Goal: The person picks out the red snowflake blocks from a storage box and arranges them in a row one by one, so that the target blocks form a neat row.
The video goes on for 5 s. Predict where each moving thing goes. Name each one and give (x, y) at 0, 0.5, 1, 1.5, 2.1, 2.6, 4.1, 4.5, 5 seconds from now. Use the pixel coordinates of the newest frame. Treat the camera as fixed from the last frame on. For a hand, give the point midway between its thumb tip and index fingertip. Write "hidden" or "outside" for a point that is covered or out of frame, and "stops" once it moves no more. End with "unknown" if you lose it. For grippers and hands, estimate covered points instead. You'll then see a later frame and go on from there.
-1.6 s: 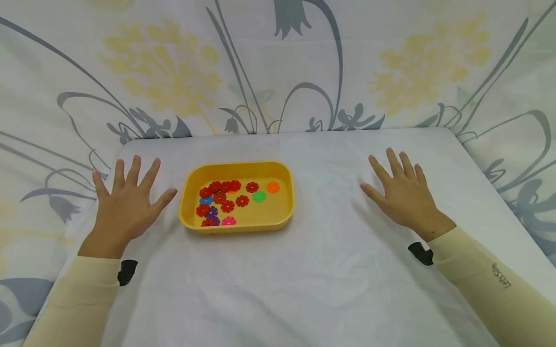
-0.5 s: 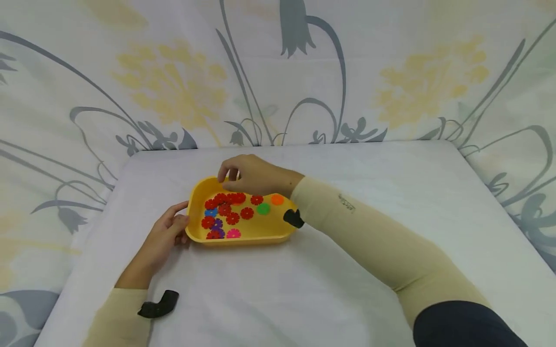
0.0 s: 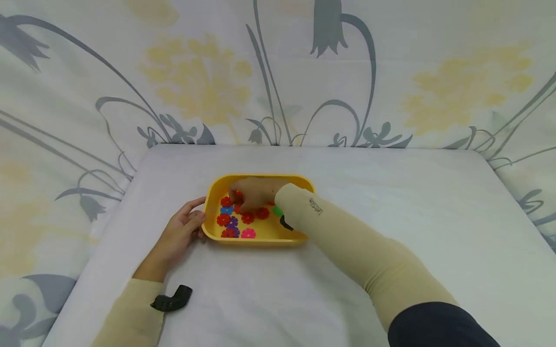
red snowflake block: (239, 208) (240, 208) (240, 211) (252, 198) (330, 190) (325, 213) (325, 223) stops
right hand: (239, 209) (242, 208) (242, 211) (249, 197) (335, 189) (330, 211) (302, 206) (255, 220) (243, 222)

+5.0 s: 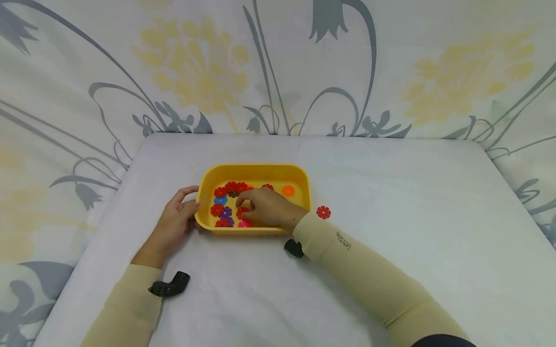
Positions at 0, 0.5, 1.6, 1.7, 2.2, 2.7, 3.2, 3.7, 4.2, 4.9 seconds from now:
red snowflake block: (242, 213) (244, 214) (323, 180) (333, 184) (338, 212) stops
right hand: (241, 212) (246, 214) (326, 179) (336, 183) (339, 208) (337, 205) (284, 174) (245, 185) (249, 194) (249, 192)

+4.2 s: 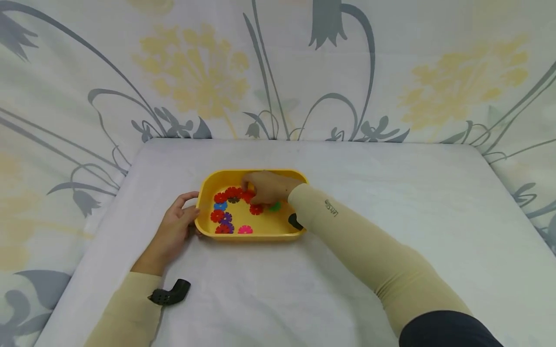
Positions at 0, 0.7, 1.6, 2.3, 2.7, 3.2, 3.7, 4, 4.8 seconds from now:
red snowflake block: (249, 197) (249, 197) (345, 193) (356, 219) (362, 219) stops
red snowflake block: (217, 216) (217, 216) (217, 216) (217, 216) (217, 216) (217, 216) (217, 216) (217, 215) (241, 174)
right hand: (249, 199) (250, 197) (348, 190) (357, 215) (345, 198) (263, 186) (225, 215) (219, 215) (246, 175)

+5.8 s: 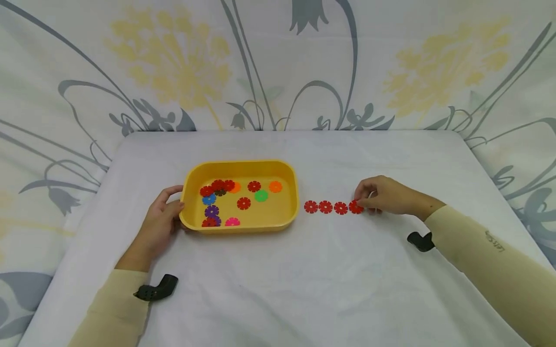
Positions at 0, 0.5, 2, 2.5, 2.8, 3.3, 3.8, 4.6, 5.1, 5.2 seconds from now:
red snowflake block: (208, 223) (208, 223) (208, 223) (211, 223) (219, 217) (263, 174) (358, 181) (370, 210) hidden hidden
right hand: (358, 203) (356, 202) (210, 227) (213, 222) (219, 213) (270, 175) (362, 182) (368, 205) (297, 173) (276, 173)

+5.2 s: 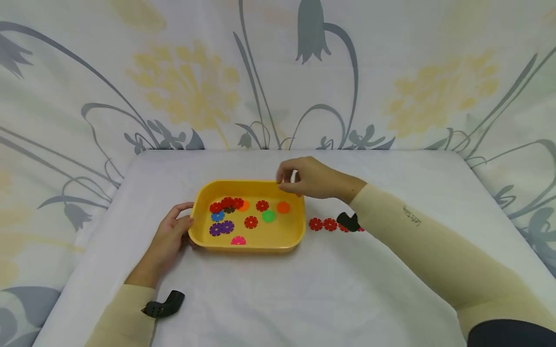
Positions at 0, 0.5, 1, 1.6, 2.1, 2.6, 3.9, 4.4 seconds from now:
red snowflake block: (215, 207) (215, 207) (215, 207) (216, 211) (216, 204) (233, 171) (387, 225) (387, 226)
right hand: (282, 189) (228, 207) (217, 209) (219, 215) (218, 206) (238, 172) (387, 221) (385, 223)

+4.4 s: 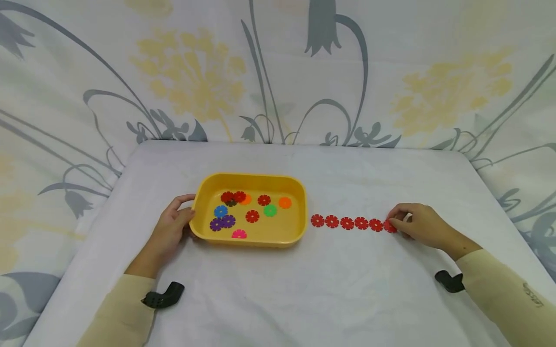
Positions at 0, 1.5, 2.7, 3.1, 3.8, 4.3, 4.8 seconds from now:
red snowflake block: (228, 197) (228, 197) (228, 200) (219, 190) (360, 173) (402, 207) (403, 226)
right hand: (388, 222) (233, 193) (231, 203) (224, 188) (363, 172) (405, 206) (404, 224)

